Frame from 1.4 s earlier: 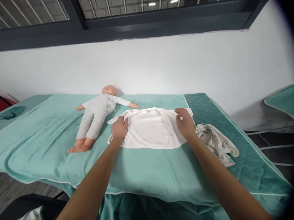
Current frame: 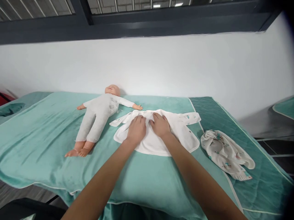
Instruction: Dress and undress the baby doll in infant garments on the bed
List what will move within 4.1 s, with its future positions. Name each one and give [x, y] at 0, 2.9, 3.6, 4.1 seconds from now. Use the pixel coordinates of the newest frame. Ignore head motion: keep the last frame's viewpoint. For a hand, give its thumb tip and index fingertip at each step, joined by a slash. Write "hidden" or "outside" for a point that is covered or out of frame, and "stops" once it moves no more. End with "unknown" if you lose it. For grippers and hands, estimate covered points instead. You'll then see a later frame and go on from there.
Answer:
baby doll with white cloth body: [100, 111] [160, 120] [159, 126] [166, 125]
white printed baby shirt: [155, 133] [155, 133] [139, 136] [140, 136]
left hand: [143, 124]/[145, 119] [147, 120]/[148, 125] [131, 118]/[131, 119] [121, 116]/[123, 118]
right hand: [151, 120]/[152, 114] [151, 95]/[154, 94] [130, 114]/[134, 109] [132, 119]/[139, 116]

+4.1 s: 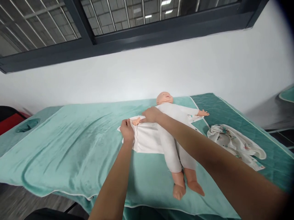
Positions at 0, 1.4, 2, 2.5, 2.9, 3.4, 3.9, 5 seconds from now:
white printed baby shirt: [148, 137] [147, 135] [146, 136] [146, 136] [145, 133] [149, 123] [155, 120] [184, 134]
left hand: [128, 120]/[130, 122] [134, 125]/[135, 124] [141, 121]/[137, 118] [145, 112]/[146, 114] [150, 112]/[150, 112] [155, 127]/[156, 121] [163, 128]/[166, 125] [181, 106]/[181, 102]
right hand: [139, 122]/[145, 118] [183, 111]/[182, 113] [179, 112]/[181, 113] [181, 113]/[181, 110] [175, 117]/[175, 112] [175, 116]/[175, 114] [176, 116]/[176, 114] [176, 114]/[176, 111]

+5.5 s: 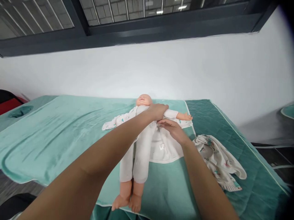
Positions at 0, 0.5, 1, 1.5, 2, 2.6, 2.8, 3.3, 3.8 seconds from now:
baby doll with white cloth body: [145, 136] [142, 138] [141, 140] [137, 120] [138, 121] [137, 147] stops
white printed baby shirt: [163, 144] [163, 139] [166, 132] [167, 131] [164, 134] [147, 126] [143, 129] [139, 129] [141, 131]
left hand: [161, 118]/[165, 114] [157, 114]/[162, 112] [155, 116]/[160, 115] [154, 119]/[157, 115] [157, 121]/[160, 115] [143, 110]/[144, 110] [134, 111]/[135, 109] [121, 155]/[122, 147] [124, 153]/[128, 150]
right hand: [163, 125]/[159, 124] [174, 122]/[176, 125] [196, 112]/[192, 115] [199, 108]/[189, 113] [188, 113]/[173, 115] [159, 136]/[154, 130] [160, 133]/[157, 130] [155, 153]/[158, 148] [160, 152]/[163, 154]

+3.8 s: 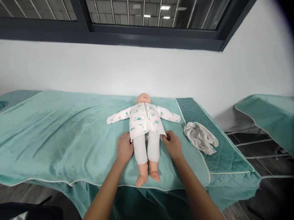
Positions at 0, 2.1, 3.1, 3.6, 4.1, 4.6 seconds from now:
white printed baby shirt: [146, 120] [147, 114] [146, 115] [148, 113] stops
left hand: [133, 139]/[136, 137] [118, 110]/[123, 109] [120, 113]/[111, 107] [132, 127]/[135, 119] [135, 127]/[134, 124] [135, 127]/[134, 124]
right hand: [163, 135]/[165, 137] [162, 115]/[163, 111] [148, 101]/[150, 101] [166, 128]/[165, 124] [161, 128]/[161, 122] [169, 126]/[167, 125]

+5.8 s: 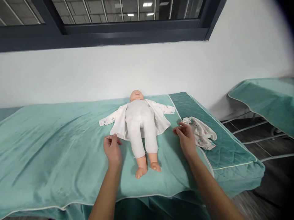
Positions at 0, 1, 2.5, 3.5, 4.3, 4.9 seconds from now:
white printed baby pants: [200, 132] [201, 142] [127, 153] [123, 183] [135, 165] [148, 165]
left hand: [115, 133]/[115, 138] [151, 165]/[157, 157] [62, 103]/[119, 121] [130, 141]/[133, 135] [142, 165]/[149, 142] [149, 149]/[152, 134]
right hand: [176, 126]/[178, 121] [198, 129]/[194, 124] [126, 97]/[139, 95] [132, 135]/[136, 123] [144, 105]/[143, 114] [149, 119]/[146, 121]

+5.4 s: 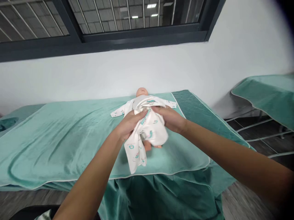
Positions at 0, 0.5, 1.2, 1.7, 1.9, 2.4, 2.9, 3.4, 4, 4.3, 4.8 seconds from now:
white printed baby pants: [146, 130] [147, 129] [161, 149] [154, 155] [154, 153] [153, 141] [150, 130] [144, 134] [143, 131] [142, 132] [145, 135]
left hand: [149, 113]/[153, 111] [143, 106]/[148, 104] [157, 142]/[159, 138] [159, 143]/[161, 143] [159, 140]/[160, 140] [156, 135]/[156, 129] [148, 119]/[149, 116] [136, 124]/[135, 125] [140, 128]/[140, 125] [135, 124]/[136, 122] [137, 129]/[139, 127]
right hand: [151, 108]/[146, 106] [148, 110]/[142, 112] [160, 139]/[158, 137] [159, 142]/[157, 141] [160, 138]/[158, 136] [163, 124]/[163, 124] [160, 116]/[160, 115] [148, 124]/[145, 119] [139, 116]/[140, 117] [139, 125]/[137, 124] [140, 127]/[139, 127]

